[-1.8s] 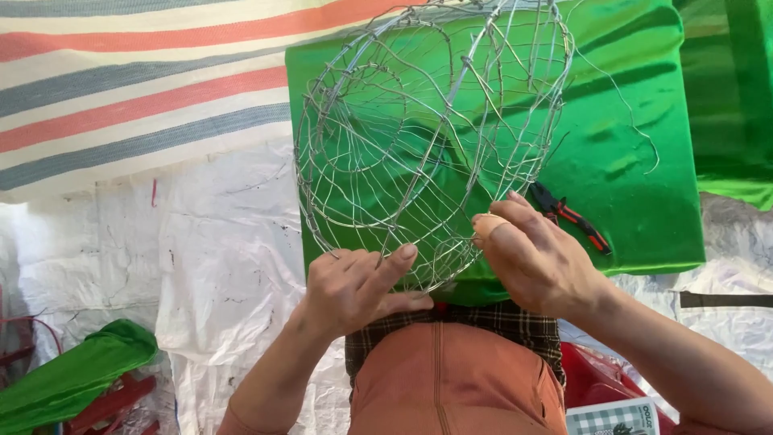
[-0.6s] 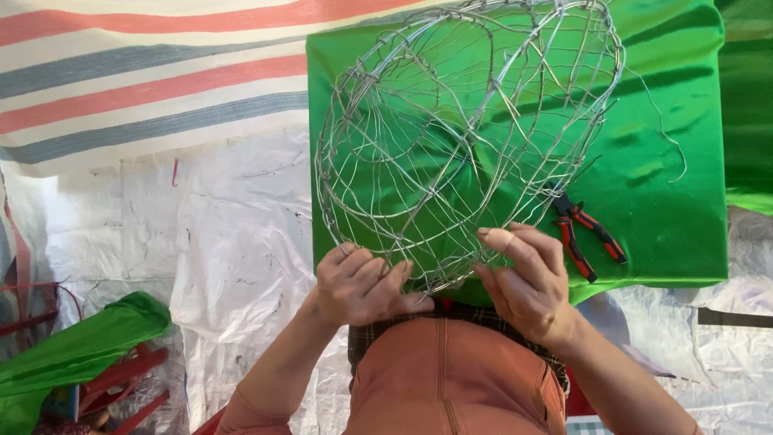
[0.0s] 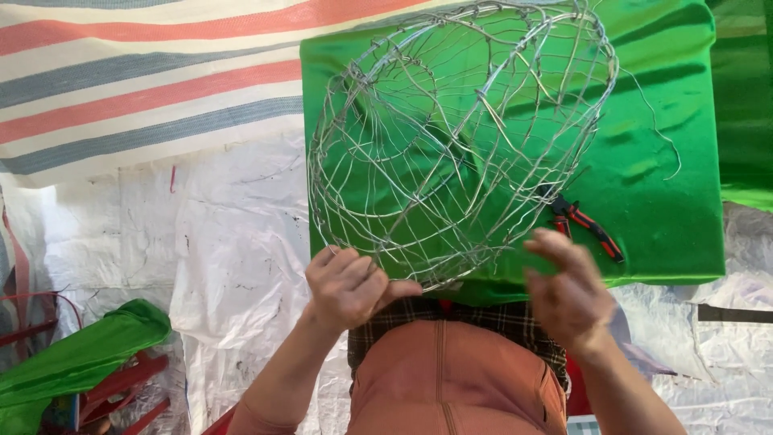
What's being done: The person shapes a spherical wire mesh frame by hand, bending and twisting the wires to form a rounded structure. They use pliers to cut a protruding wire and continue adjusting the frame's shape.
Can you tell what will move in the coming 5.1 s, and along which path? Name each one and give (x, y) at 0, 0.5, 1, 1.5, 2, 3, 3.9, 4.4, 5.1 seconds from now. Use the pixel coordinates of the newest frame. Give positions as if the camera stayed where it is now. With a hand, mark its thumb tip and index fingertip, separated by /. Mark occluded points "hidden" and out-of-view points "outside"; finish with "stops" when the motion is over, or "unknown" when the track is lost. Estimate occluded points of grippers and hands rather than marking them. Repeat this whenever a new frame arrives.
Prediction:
spherical wire mesh frame: (459, 143) (489, 152) (472, 149) (476, 143) (485, 147) (489, 162) (473, 154) (481, 157) (467, 161)
left hand: (417, 285)/(374, 289) (429, 287)/(402, 277) (392, 239)/(366, 196) (399, 222)/(368, 163) (407, 219)/(372, 165) (399, 215)/(386, 165) (421, 213)/(390, 206) (381, 198)/(369, 180) (407, 190)/(384, 150)
right hand: (527, 266)/(539, 288) (578, 245)/(606, 268) (444, 246)/(468, 230) (458, 240)/(465, 230) (504, 221)/(513, 232) (509, 181)/(585, 186) (530, 114)/(590, 131) (553, 162)/(570, 161) (531, 250)/(519, 258)

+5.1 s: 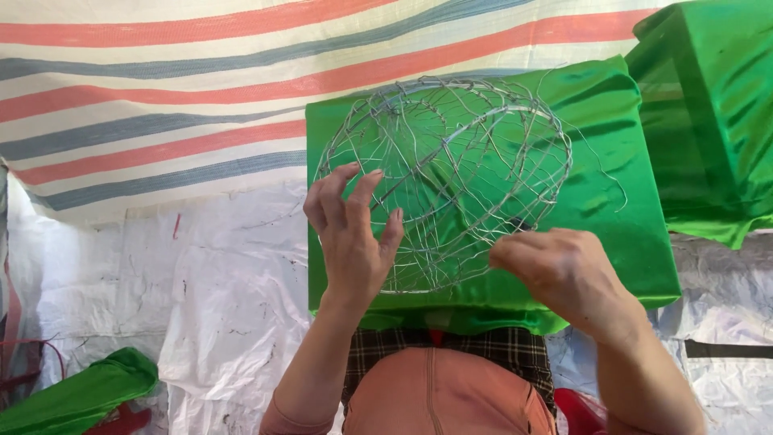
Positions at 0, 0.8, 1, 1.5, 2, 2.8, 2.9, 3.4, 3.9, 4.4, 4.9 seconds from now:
spherical wire mesh frame: (443, 181) (451, 187) (452, 184) (432, 196) (429, 196) (426, 198) (425, 196) (426, 194) (432, 186) (442, 186) (447, 189)
left hand: (397, 207)/(378, 172) (395, 216)/(380, 194) (392, 235)/(395, 233) (442, 284)/(450, 263) (357, 269)/(367, 240) (343, 289)/(349, 261) (340, 294)/(345, 264) (335, 263)/(343, 244) (348, 239)/(364, 227) (363, 220)/(369, 216) (372, 225)/(380, 219)
right hand: (500, 253)/(492, 262) (527, 248)/(521, 241) (508, 251)/(492, 247) (448, 245)/(441, 217) (439, 219)/(427, 230) (424, 224)/(413, 234) (424, 225)/(415, 234) (412, 230)/(398, 225) (423, 199)/(415, 185) (421, 195)/(418, 187) (432, 193)/(432, 204)

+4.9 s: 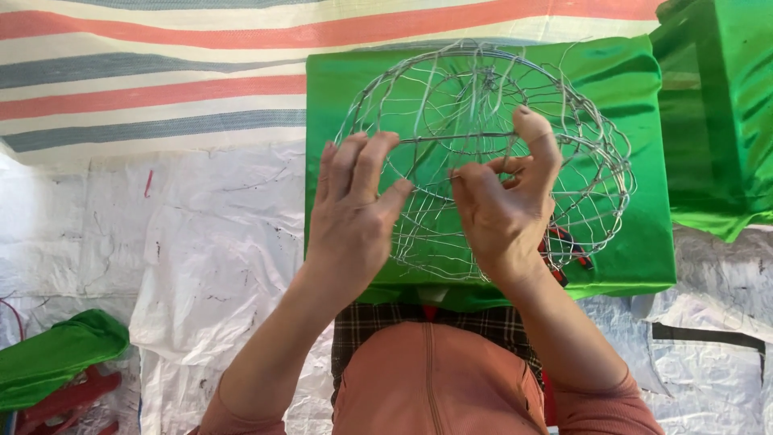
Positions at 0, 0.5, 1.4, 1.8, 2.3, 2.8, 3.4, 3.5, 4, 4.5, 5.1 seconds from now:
spherical wire mesh frame: (481, 161) (476, 159) (475, 158) (480, 155) (463, 154) (461, 156) (459, 157) (457, 158) (461, 158) stops
left hand: (395, 195)/(403, 189) (472, 198)/(445, 170) (463, 186)/(435, 208) (450, 193)/(441, 180) (425, 180)/(425, 193) (427, 180)/(421, 184) (436, 194)/(424, 182) (430, 188)/(421, 183) (419, 181)/(422, 193) (460, 158)/(432, 155) (440, 148)/(441, 148)
right hand: (461, 165)/(461, 177) (474, 171)/(484, 204) (465, 183)/(469, 188) (494, 202)/(499, 195) (471, 129)/(473, 132) (476, 158)/(494, 133) (452, 175)/(494, 156) (462, 178)/(494, 158) (477, 158)/(485, 146) (492, 158)/(504, 163) (523, 158)/(547, 179)

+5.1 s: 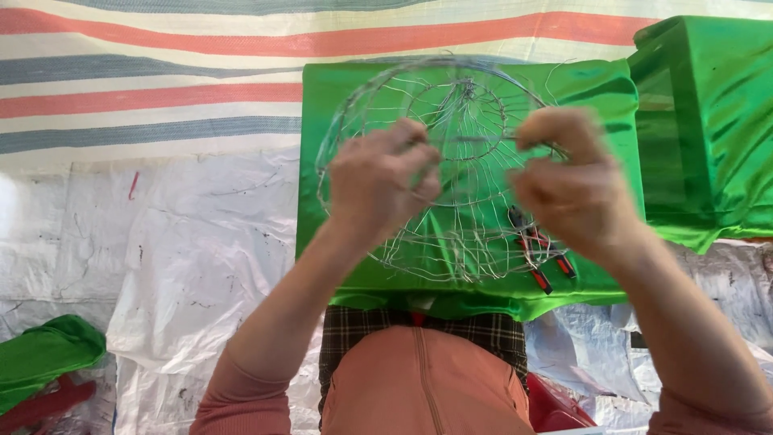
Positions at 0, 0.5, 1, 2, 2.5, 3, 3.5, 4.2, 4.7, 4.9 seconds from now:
spherical wire mesh frame: (457, 169) (454, 168) (460, 165) (468, 168) (476, 171) (479, 167) (487, 166) (490, 169) (494, 172) (502, 172)
left hand: (432, 159)/(433, 159) (430, 176)/(438, 168) (403, 248)/(401, 200) (451, 186)/(438, 167) (441, 199)/(436, 170) (450, 188)/(433, 179) (466, 179)/(433, 190) (449, 194)/(432, 195) (461, 195)/(443, 182) (449, 192)/(455, 174)
right hand: (510, 171)/(532, 191) (472, 161)/(486, 162) (491, 172)/(510, 174) (509, 202)/(564, 224) (552, 203)/(604, 229) (552, 195)/(592, 205) (568, 179)/(538, 181) (575, 167)/(577, 158) (442, 226)/(480, 218) (477, 229)/(503, 219)

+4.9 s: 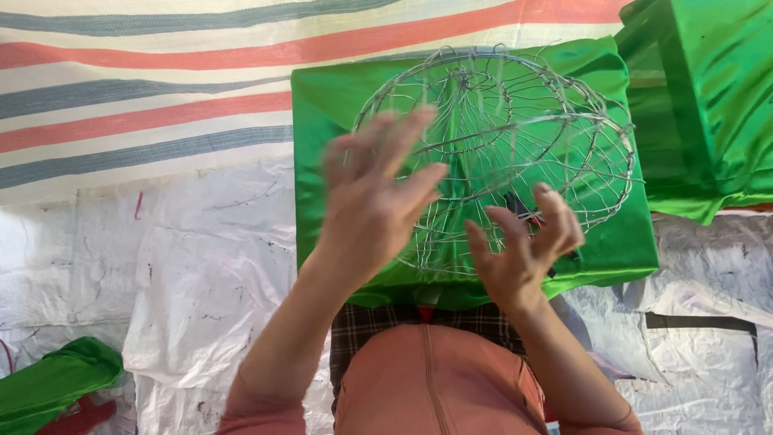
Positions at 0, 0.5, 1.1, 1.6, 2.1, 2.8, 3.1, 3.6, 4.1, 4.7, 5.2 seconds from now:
spherical wire mesh frame: (489, 160) (490, 160) (495, 157) (493, 151) (496, 153) (502, 155) (499, 157) (494, 157) (493, 158) (506, 155) (499, 158)
left hand: (439, 185)/(442, 166) (380, 193)/(363, 160) (391, 170)/(396, 182) (382, 170)/(359, 158) (486, 175)/(462, 158) (485, 168)/(466, 166) (488, 177)/(449, 191) (478, 176)/(447, 183) (474, 177)/(439, 186) (528, 164)/(510, 155) (532, 162)/(476, 176)
right hand: (470, 219)/(496, 207) (485, 196)/(493, 196) (386, 179)/(418, 175) (501, 187)/(495, 190) (566, 193)/(568, 194) (589, 180)/(589, 168) (607, 162)/(606, 151) (597, 161)/(620, 146) (574, 159)/(590, 158) (597, 159)/(619, 162) (566, 151)/(604, 152)

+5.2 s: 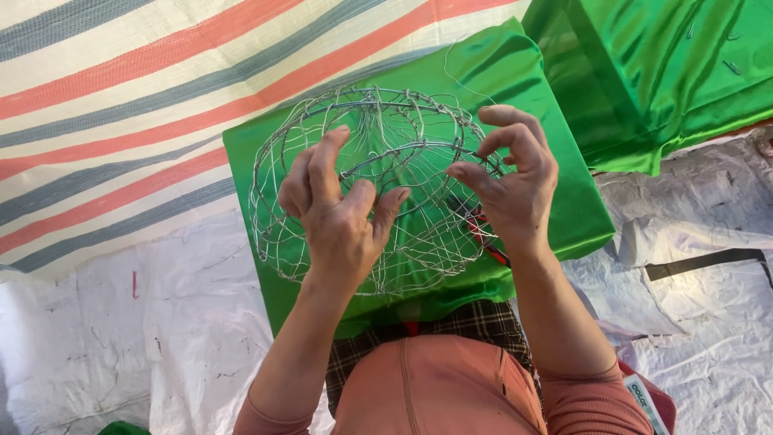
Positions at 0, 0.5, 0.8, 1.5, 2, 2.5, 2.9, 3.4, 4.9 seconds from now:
spherical wire mesh frame: (382, 190) (375, 189) (377, 187) (375, 188) (375, 188) (384, 183) (376, 183) (374, 182) (393, 171)
left hand: (406, 189)/(367, 211) (400, 187)/(366, 205) (406, 175)/(404, 182) (428, 194)/(395, 195) (429, 191)/(403, 193) (446, 136)/(422, 132) (438, 139)/(411, 138) (410, 154)/(411, 121) (374, 216)/(370, 203)
right hand: (444, 165)/(481, 157) (439, 185)/(481, 151) (448, 169)/(478, 145) (466, 172)/(455, 167) (451, 170)/(468, 171) (470, 155)/(484, 164) (450, 149)/(446, 142) (425, 183)/(461, 119) (378, 196)/(387, 197)

